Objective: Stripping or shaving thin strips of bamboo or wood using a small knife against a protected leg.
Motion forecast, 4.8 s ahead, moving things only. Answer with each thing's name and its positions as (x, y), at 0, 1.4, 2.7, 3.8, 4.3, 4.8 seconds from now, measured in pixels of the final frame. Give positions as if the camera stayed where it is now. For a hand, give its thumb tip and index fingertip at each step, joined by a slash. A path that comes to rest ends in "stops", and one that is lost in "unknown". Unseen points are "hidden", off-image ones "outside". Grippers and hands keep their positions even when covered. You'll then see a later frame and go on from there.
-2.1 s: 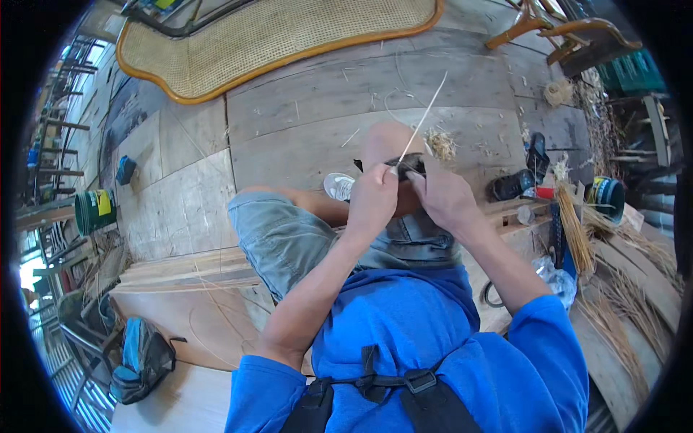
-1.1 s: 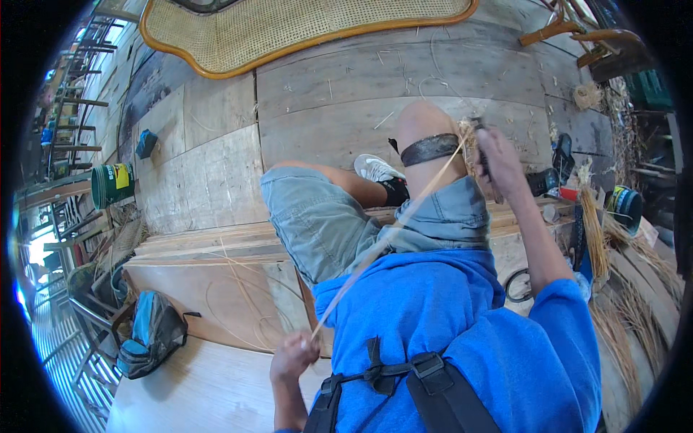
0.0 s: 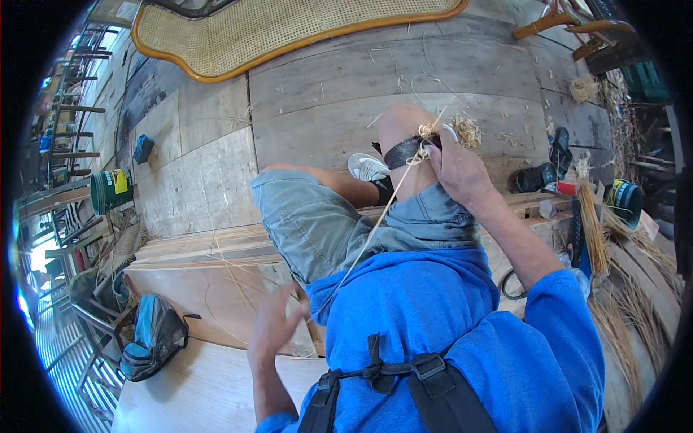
small dark-handled knife: (431, 142) (449, 131) (419, 174) (404, 120) hidden hidden
long thin rattan strip: (392, 200) (390, 192) hidden (349, 175) (264, 185) (486, 134)
left hand: (302, 302)/(296, 290) (343, 257)/(347, 262) (250, 106)/(254, 102) (312, 211)/(315, 208) (235, 222)/(242, 224) (448, 158)/(442, 140)
right hand: (431, 150)/(442, 137) (448, 141)/(456, 134) (405, 143)/(394, 155) (394, 83)/(392, 92) (443, 62)/(440, 68) (533, 130)/(543, 138)

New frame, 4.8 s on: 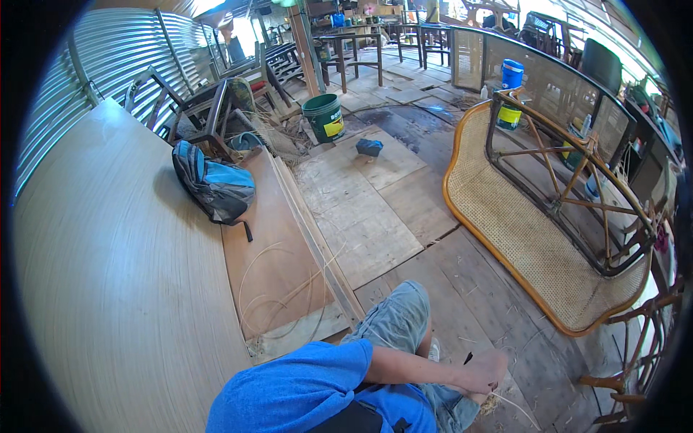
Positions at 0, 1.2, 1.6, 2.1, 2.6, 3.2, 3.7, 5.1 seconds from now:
long thin rattan strip: (511, 404) (481, 384) (444, 376) (504, 384) (444, 376) (492, 382) (442, 376) (456, 374)
left hand: (484, 395)/(492, 385) (446, 382)/(432, 379) (338, 343)/(320, 342) (477, 380)/(464, 373) (361, 345)/(345, 340) (479, 379)/(468, 374) (348, 343)/(331, 338) (339, 348)/(332, 337)
right hand: outside (484, 391)/(499, 393) (482, 390)/(493, 392) (484, 390)/(495, 393) (486, 392)/(492, 400) (486, 391)/(501, 393) (488, 391)/(491, 401) (487, 384)/(494, 390)

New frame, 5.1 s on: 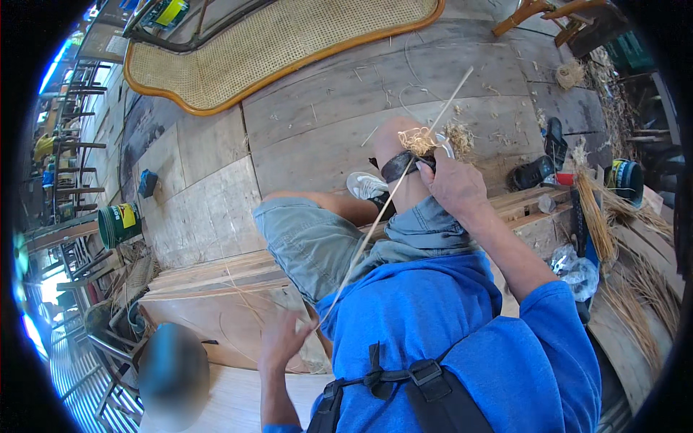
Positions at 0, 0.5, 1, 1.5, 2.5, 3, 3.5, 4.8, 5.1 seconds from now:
small dark-handled knife: (426, 161) (429, 161) (435, 155) (471, 186) (427, 163) (427, 152) (449, 161) (407, 90) hidden
long thin rattan strip: (390, 198) (429, 141) (357, 261) (421, 160) (420, 150) (367, 249) (289, 203) (328, 179) (283, 188)
left hand: (311, 321)/(300, 320) (413, 175)/(397, 190) (309, 352)/(298, 361) (406, 196)/(391, 208) (390, 204)/(386, 220) (286, 366)/(284, 380) (290, 231)/(294, 229) (289, 242)/(292, 237) (210, 273)/(214, 273)
right hand: (424, 163)/(440, 154) (428, 164)/(443, 158) (431, 162)/(447, 156) (456, 174)/(450, 183) (428, 167)/(442, 149) (424, 160)/(436, 145) (431, 168)/(433, 176) (387, 47)/(387, 59) (468, 7)/outside

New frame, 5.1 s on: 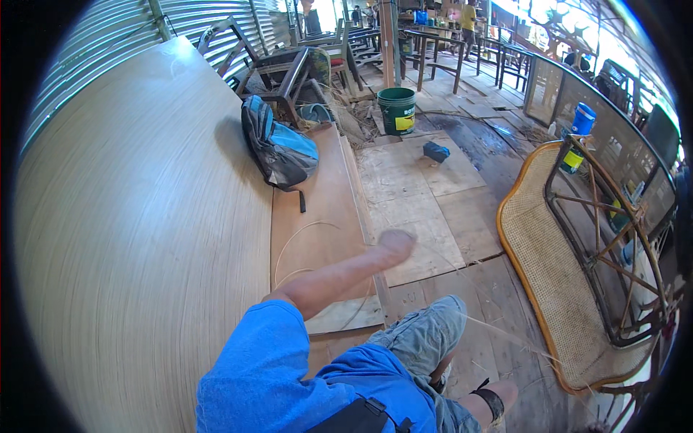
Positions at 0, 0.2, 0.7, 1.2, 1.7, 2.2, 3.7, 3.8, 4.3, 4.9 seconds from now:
small dark-handled knife: hidden hidden hidden hidden hidden (491, 421) (488, 416) (487, 413) (484, 418) outside
long thin rattan strip: (476, 322) (454, 271) (530, 425) (505, 405) (521, 418) (488, 412) (434, 386) (462, 392) (488, 413) (464, 405)
left hand: (409, 246)/(405, 248) (419, 251)/(415, 255) (510, 420)/(508, 419) (482, 382)/(480, 380) (472, 412)/(464, 408) (476, 409)/(468, 404) (341, 311)/(332, 304) (359, 310)/(357, 300) (474, 407)/(462, 401) (415, 379)/(404, 382)
right hand: (588, 406)/(597, 401) (547, 370)/(555, 365) (523, 384)/(520, 382) (558, 379)/(554, 378) outside (490, 423)/(485, 430) (485, 417)/(485, 424) (481, 415)/(480, 424) (482, 420)/(483, 429) outside

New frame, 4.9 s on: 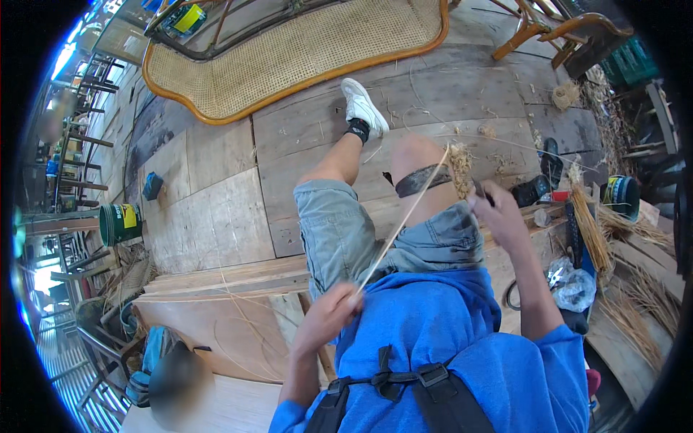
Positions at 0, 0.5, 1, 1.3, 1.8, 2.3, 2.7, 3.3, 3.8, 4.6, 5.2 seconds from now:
small dark-handled knife: (481, 195) (454, 225) (374, 255) (396, 265) (422, 238) (355, 261) (350, 268) (369, 257) (373, 251) (381, 254) (633, 121)
long thin rattan strip: (406, 219) (413, 218) (390, 210) (393, 224) (368, 237) (362, 218) (352, 226) (351, 246) (361, 222) (358, 238) (490, 161)
left hand: (354, 295)/(357, 303) (375, 266)/(375, 268) (362, 266)/(364, 266) (350, 299)/(352, 300) (320, 332)/(328, 333) (344, 283)/(345, 284) (339, 289)/(341, 287) (313, 362)/(318, 363) (295, 319)/(287, 304) (300, 342)/(306, 343) (382, 237)/(385, 234)
right hand: (471, 197)/(475, 197) (441, 184)/(430, 182) (373, 257)/(367, 250) (378, 259)/(372, 254) (390, 218)/(384, 216) (352, 264)/(349, 257) (347, 277)/(340, 266) (351, 251)/(349, 253) (353, 245)/(352, 243) (360, 241)/(356, 246) (618, 52)/(602, 60)

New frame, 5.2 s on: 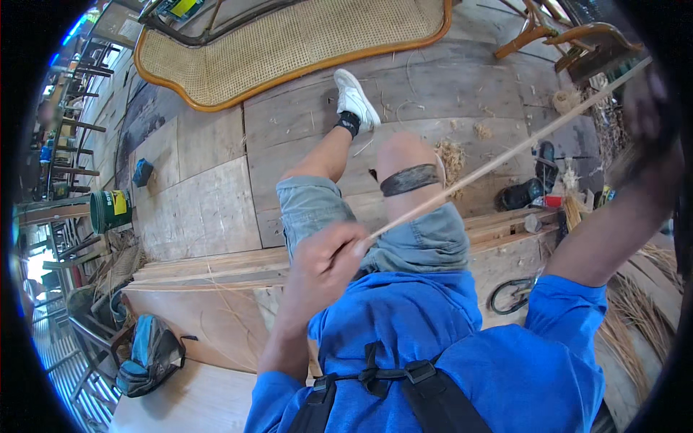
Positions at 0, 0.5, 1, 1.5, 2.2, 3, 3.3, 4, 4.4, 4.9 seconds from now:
small dark-handled knife: (639, 146) (484, 185) (420, 182) (423, 179) (419, 180) (415, 180) (419, 177) (415, 177) (426, 174) (440, 177)
long thin rattan strip: (476, 175) (414, 182) (419, 167) (380, 226) (410, 180) (406, 205) (383, 207) (394, 196) (374, 237) (412, 176)
left hand: (361, 243)/(365, 239) (394, 200)/(393, 208) (399, 192)/(397, 190) (295, 327)/(301, 330) (400, 201)/(385, 211) (407, 221)/(383, 212) (354, 204)/(327, 189) (371, 229)/(361, 240) (273, 360)/(269, 373) (406, 189)/(403, 198)
right hand: (632, 71)/(613, 76) (492, 146)/(478, 154) (423, 191)/(435, 178) (423, 184)/(437, 175) (420, 187)/(436, 174) (417, 190)/(432, 180) (420, 183)/(434, 172) (416, 184)/(431, 167) (425, 179)/(439, 170) (441, 177)/(452, 174)

